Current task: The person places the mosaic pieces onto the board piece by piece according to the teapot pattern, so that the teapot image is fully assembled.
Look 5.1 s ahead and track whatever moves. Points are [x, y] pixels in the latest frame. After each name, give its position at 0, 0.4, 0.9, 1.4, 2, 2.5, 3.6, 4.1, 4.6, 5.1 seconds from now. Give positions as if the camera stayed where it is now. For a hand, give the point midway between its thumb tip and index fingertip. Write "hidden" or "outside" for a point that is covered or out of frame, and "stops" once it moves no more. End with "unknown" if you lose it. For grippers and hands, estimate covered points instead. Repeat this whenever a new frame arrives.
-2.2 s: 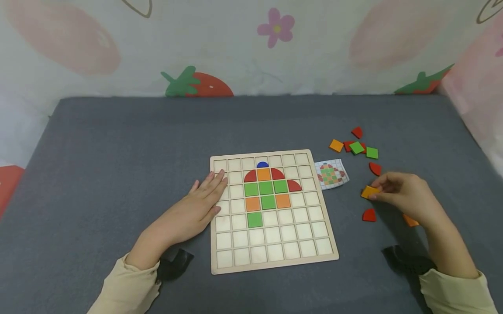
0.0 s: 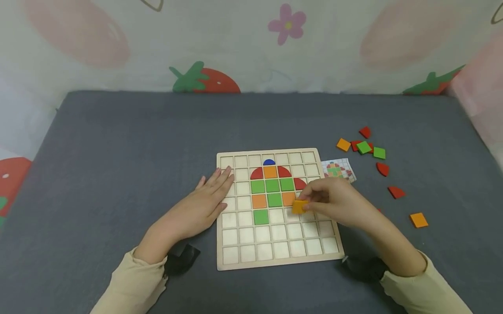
orange square tile: [300, 207] [283, 214] [278, 217] stops
right hand: [295, 203] [282, 207] [276, 211] [276, 210] [282, 206] [321, 203] [372, 170] [375, 157] [369, 152] [369, 154]

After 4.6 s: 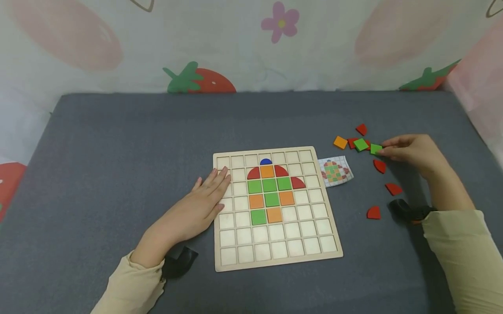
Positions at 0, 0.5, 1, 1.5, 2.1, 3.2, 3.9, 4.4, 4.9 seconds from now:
green square tile: [376, 149] [377, 150] [380, 151] [384, 146] [373, 143] [309, 190] [290, 212] stops
right hand: [366, 149] [367, 151] [368, 151] [373, 145] [362, 145] [304, 189] [286, 208] [284, 208] [282, 206]

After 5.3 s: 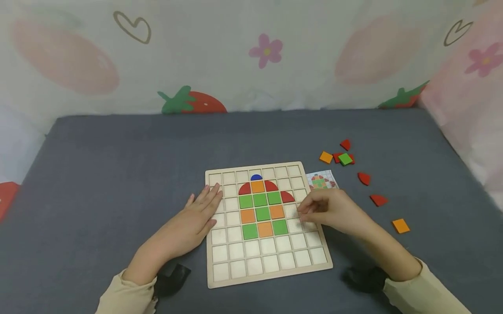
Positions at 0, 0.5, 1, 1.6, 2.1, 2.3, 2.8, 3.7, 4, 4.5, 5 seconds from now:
orange square tile: [401, 226] hidden hidden [399, 226] [397, 224] [391, 226] [381, 224] [360, 229] [336, 224] [290, 227] [259, 243]
right hand: [294, 213] [329, 209] [351, 214] [387, 219] [382, 219] [376, 220] [366, 220] [349, 224] [328, 219] [284, 222] [258, 237]

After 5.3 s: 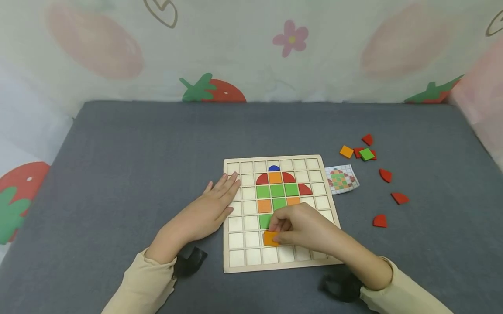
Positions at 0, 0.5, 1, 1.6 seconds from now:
right hand: [269, 232] [267, 231] [268, 230] [302, 200]

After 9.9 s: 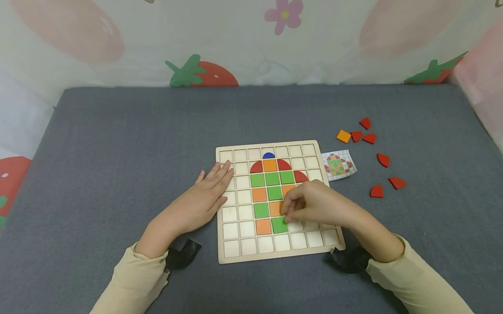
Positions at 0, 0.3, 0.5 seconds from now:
right hand: [280, 215] [288, 202] [298, 188]

